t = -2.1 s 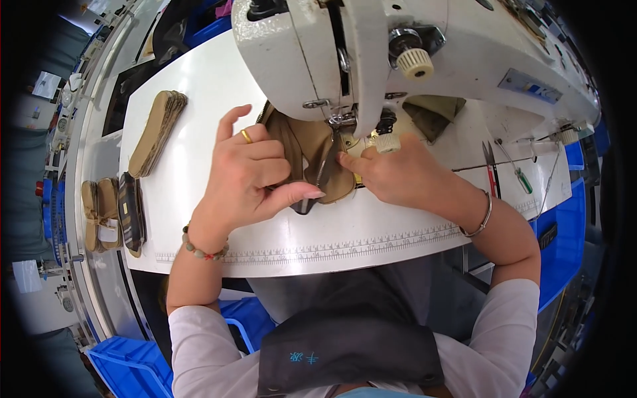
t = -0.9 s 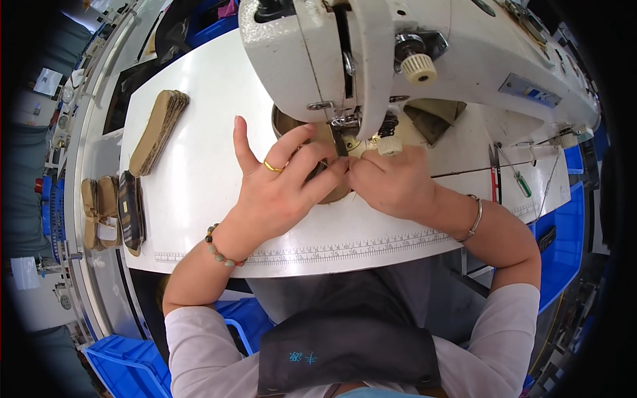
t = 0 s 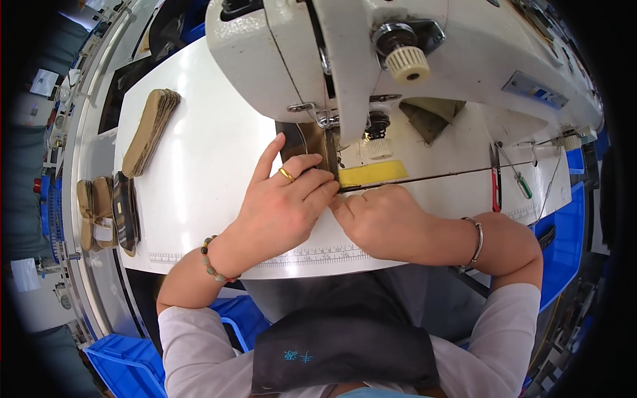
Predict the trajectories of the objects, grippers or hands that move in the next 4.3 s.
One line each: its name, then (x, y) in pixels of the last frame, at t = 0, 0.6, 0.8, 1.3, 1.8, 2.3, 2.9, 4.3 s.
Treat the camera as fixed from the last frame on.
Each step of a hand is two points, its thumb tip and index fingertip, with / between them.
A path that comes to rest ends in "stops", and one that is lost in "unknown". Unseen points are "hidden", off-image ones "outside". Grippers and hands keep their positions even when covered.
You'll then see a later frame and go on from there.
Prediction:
plaid zip pouch with tan lining: (307, 149) (309, 141) (306, 131) (302, 129) (301, 126) (298, 129) (266, 124) (261, 123)
left hand: (318, 201)/(329, 186) (323, 193)/(335, 179) (323, 174)/(332, 162) (307, 168)/(320, 149) (310, 169)/(327, 147) (306, 173)/(326, 152) (315, 158)/(320, 144) (314, 154)/(319, 140)
right hand: (351, 219)/(335, 198) (356, 208)/(347, 196) (353, 189)/(351, 180) (353, 173)/(340, 153) (353, 177)/(345, 163) (350, 179)/(349, 175) (343, 163)/(344, 160) (342, 165)/(344, 161)

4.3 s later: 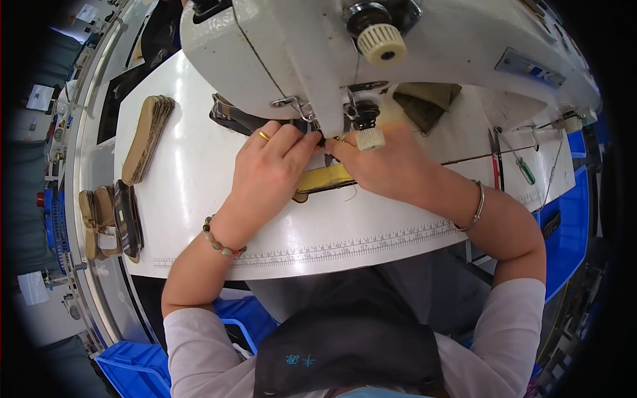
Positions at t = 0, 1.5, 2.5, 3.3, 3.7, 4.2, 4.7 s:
plaid zip pouch with tan lining: (254, 122) (245, 136) (242, 138) (241, 145) (246, 143) stops
left hand: (309, 150)/(313, 136) (293, 154)/(310, 137) (293, 153)/(311, 135) (308, 137)/(307, 129) (299, 143)/(305, 123) (302, 140)/(306, 133) (307, 147)/(306, 139)
right hand: (338, 159)/(341, 155) (340, 168)/(320, 154) (340, 161)/(339, 154) (334, 147)/(332, 139) (334, 136)/(321, 116) (331, 138)/(337, 133) (335, 143)/(332, 131)

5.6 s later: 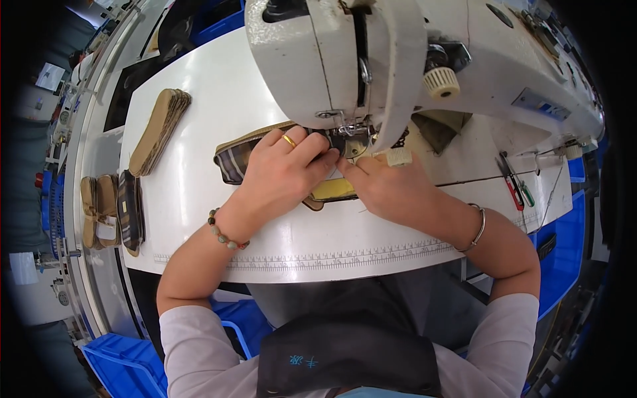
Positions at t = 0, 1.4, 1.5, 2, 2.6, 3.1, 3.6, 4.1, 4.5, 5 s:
plaid zip pouch with tan lining: (264, 152) (264, 172) (265, 175) (290, 186) (289, 189) (295, 187) (309, 194) (304, 194) (300, 193) (297, 192)
left hand: (321, 165)/(329, 155) (324, 163)/(332, 147) (326, 162)/(334, 144) (318, 148)/(316, 133) (330, 140)/(325, 121) (328, 137)/(318, 123) (302, 140)/(298, 157) (298, 134)/(292, 143) (288, 143)/(293, 143) (303, 153)/(307, 150)
right hand: (359, 177)/(351, 166) (352, 177)/(353, 175) (352, 175)/(352, 173) (358, 173)/(357, 169) (368, 166)/(343, 146) (364, 160)/(345, 144) (348, 217)/(341, 187) (341, 210)/(325, 190) (340, 205)/(338, 188) (339, 203)/(335, 190)

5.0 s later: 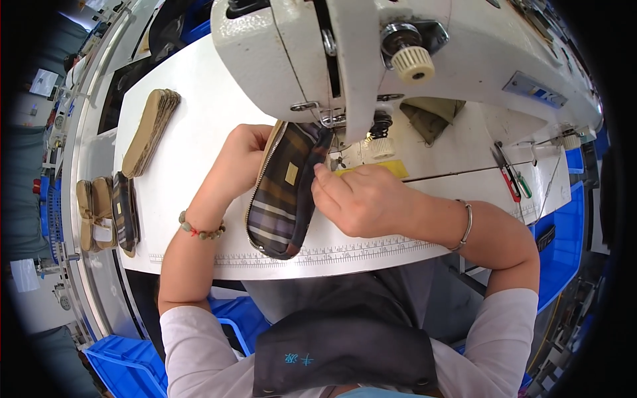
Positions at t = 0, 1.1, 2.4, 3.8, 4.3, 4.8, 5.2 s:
plaid zip pouch with tan lining: (287, 187) (301, 196) (309, 183) (305, 159) (578, 239) hidden hidden
left hand: (292, 147)/(296, 144) (293, 168)/(291, 162) (312, 181)/(327, 156) (283, 155)/(304, 141) (158, 127)/(150, 121) (155, 127)/(154, 126) (160, 122)/(159, 123)
right hand: (330, 197)/(325, 185) (343, 203)/(338, 185) (351, 212)/(345, 190) (359, 202)/(349, 189) (587, 265)/(587, 263) (529, 223)/(532, 217) (388, 216)/(387, 213)

